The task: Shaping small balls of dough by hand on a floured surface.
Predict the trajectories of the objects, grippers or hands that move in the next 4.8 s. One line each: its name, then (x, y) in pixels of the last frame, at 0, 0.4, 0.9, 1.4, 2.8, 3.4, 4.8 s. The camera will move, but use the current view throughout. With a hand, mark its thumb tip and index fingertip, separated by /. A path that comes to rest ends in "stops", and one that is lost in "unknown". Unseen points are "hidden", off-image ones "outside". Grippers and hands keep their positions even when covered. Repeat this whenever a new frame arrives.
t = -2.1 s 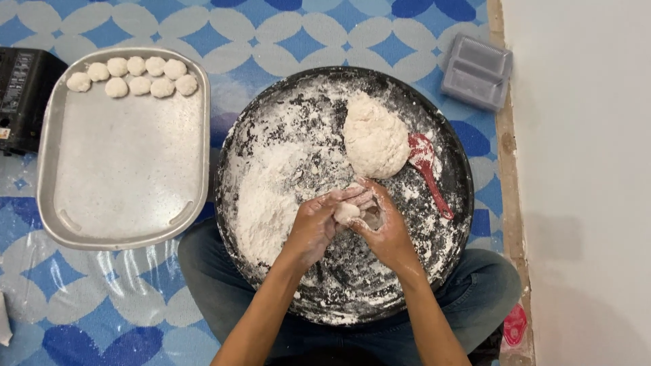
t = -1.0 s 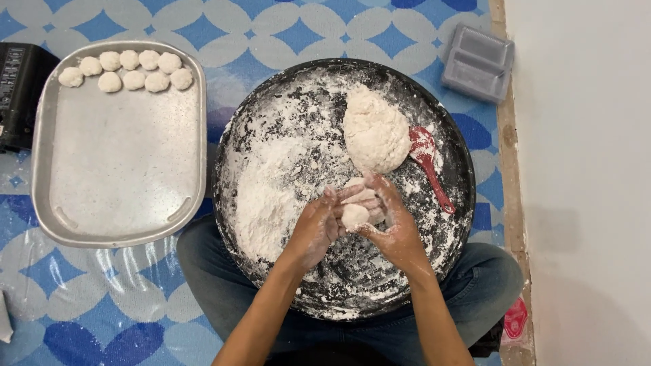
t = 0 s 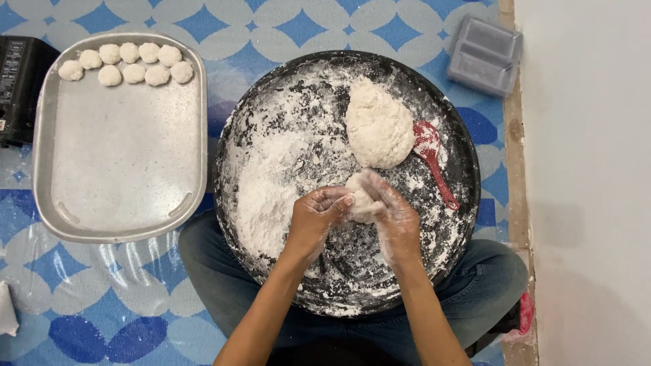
small dough ball: (360, 204) (353, 212) (347, 205) (333, 196) (311, 190) (299, 186) (182, 134)
left hand: (348, 202)/(346, 191) (347, 204)/(350, 196) (348, 212)/(332, 174) (331, 202)/(328, 191) (310, 193)/(302, 180) (306, 197)/(295, 180) (189, 134)/(181, 125)
right hand: (370, 197)/(369, 174) (356, 220)/(358, 198) (359, 205)/(360, 194) (339, 204)/(345, 192) (323, 192)/(324, 176) (316, 187)/(331, 163) (203, 141)/(209, 126)

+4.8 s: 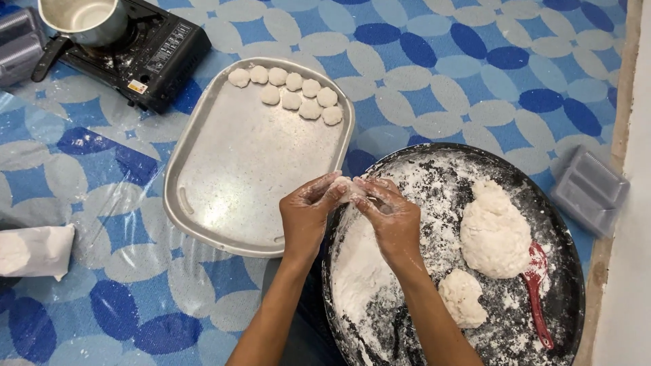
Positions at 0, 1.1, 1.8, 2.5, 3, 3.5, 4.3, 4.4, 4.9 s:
small dough ball: (345, 188) (349, 195) (321, 157) (247, 98) (250, 94) (252, 99) stops
left hand: (345, 187)/(335, 172) (350, 188)/(340, 180) (318, 158)/(311, 147) (246, 110)/(234, 94) (250, 106)/(237, 88) (281, 128)/(263, 116) (481, 324)/(470, 299) (466, 327)/(468, 303) (447, 327)/(461, 318)
right hand: (353, 197)/(360, 183) (350, 202)/(361, 186) (330, 162)/(335, 150) (252, 117)/(260, 82) (271, 125)/(275, 90) (374, 203)/(375, 182) (517, 322)/(493, 286) (527, 329)/(499, 291) (532, 360)/(494, 307)

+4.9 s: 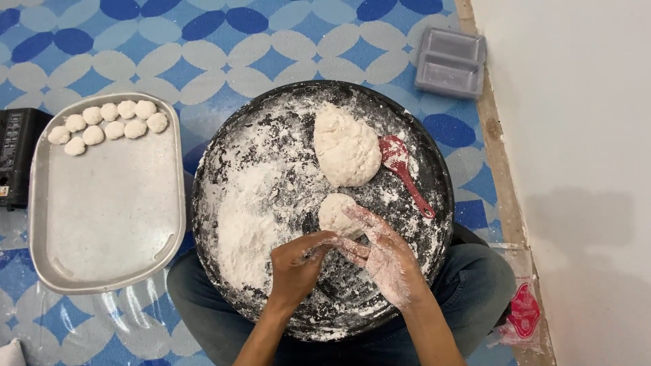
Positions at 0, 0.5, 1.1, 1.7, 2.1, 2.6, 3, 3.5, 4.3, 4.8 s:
left hand: (327, 248)/(328, 234) (325, 227)/(323, 219) (330, 233)/(336, 231) (260, 235)/(302, 199) (327, 278)/(290, 226) (333, 308)/(305, 232) (332, 292)/(284, 220) (298, 202)/(296, 195) (351, 245)/(366, 220) (345, 235)/(349, 209)
right hand: (373, 237)/(354, 210) (360, 247)/(358, 206) (336, 249)/(344, 211) (335, 225)/(343, 200) (310, 210)/(307, 226) (309, 214)/(302, 218) (312, 204)/(309, 214) (362, 209)/(350, 196) (367, 245)/(366, 222) (364, 239)/(368, 205)

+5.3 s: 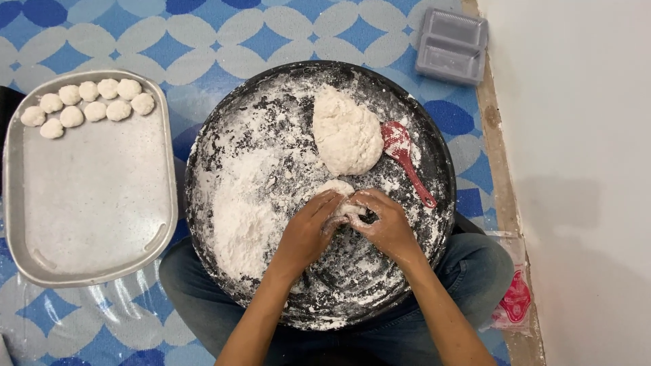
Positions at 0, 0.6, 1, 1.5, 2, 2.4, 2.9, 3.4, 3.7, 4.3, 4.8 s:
small torn dough piece: hidden hidden hidden hidden hidden (398, 195) (391, 183) (389, 204) (388, 201) (406, 213) (399, 203)
left hand: (337, 224)/(342, 198) (330, 215)/(339, 191) (326, 217)/(340, 185) (339, 215)/(344, 194) (321, 220)/(341, 196) (330, 215)/(341, 198) (337, 220)/(337, 173) (321, 217)/(330, 191) stops
right hand: (350, 221)/(349, 202) (369, 223)/(372, 194) (362, 227)/(352, 180) (353, 214)/(355, 193) (354, 221)/(348, 202) (396, 201)/(400, 191) (379, 246)/(396, 178) (414, 230)/(393, 199) (406, 232)/(392, 197) (406, 224)/(420, 218) (380, 222)/(397, 187)

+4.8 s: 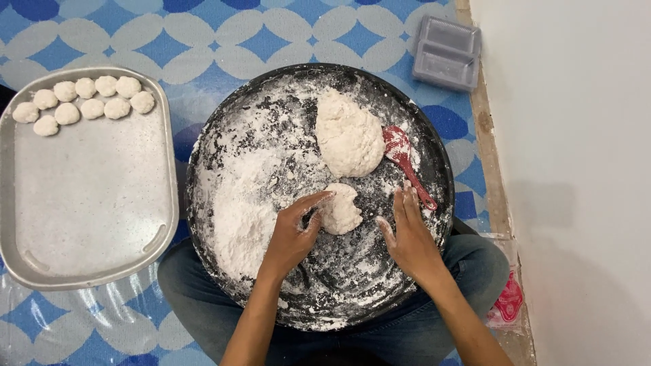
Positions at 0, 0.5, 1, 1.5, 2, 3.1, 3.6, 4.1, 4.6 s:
small torn dough piece: (398, 205) (392, 192) (374, 238) (370, 242) (366, 245) stops
red plastic spoon: (403, 161) (403, 161) (403, 161) (403, 160) (411, 178) (397, 214) (405, 195) (420, 209) (420, 197)
left hand: (321, 215)/(329, 193) (347, 236)/(342, 193) (346, 241)/(336, 192) (365, 264)/(378, 236) (356, 248)/(362, 207) (347, 241)/(359, 206) (349, 237)/(356, 206) (349, 236)/(354, 202) (347, 236)/(352, 202)
right hand: (380, 224)/(397, 189) (384, 205)/(402, 164) (374, 248)/(397, 196) (406, 206)/(407, 180) (413, 204)/(424, 168) (412, 250)/(402, 215) (416, 225)/(409, 193) (436, 239)/(423, 201) (434, 225)/(424, 191)

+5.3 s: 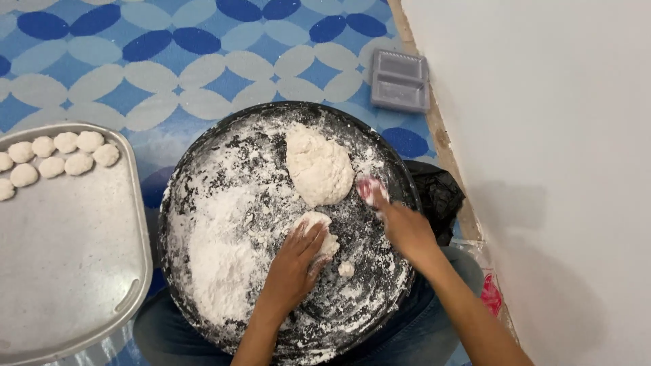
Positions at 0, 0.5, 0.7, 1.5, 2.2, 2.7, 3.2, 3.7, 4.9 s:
small torn dough piece: (346, 269) (346, 269) (346, 269) (346, 269) (346, 269) (346, 269) (346, 269) (346, 269) (390, 234)
red plastic spoon: (374, 196) (366, 162) (384, 213) (392, 211) (377, 186) (385, 250) (390, 267) (367, 183) (377, 188)
left hand: (325, 264)/(327, 230) (328, 268)/(316, 221) (328, 269)/(315, 222) (329, 268)/(314, 221) (329, 270)/(313, 222) (330, 269)/(316, 223) (332, 268)/(318, 223) (318, 264)/(315, 222) (322, 267)/(320, 228)
right hand: (396, 227)/(376, 193) (393, 184)/(368, 158) (411, 231)/(385, 202) (427, 238)/(395, 204) (407, 215)/(383, 180) (416, 262)/(388, 233) (421, 289)/(395, 253) (369, 207)/(376, 182) (399, 248)/(391, 219)

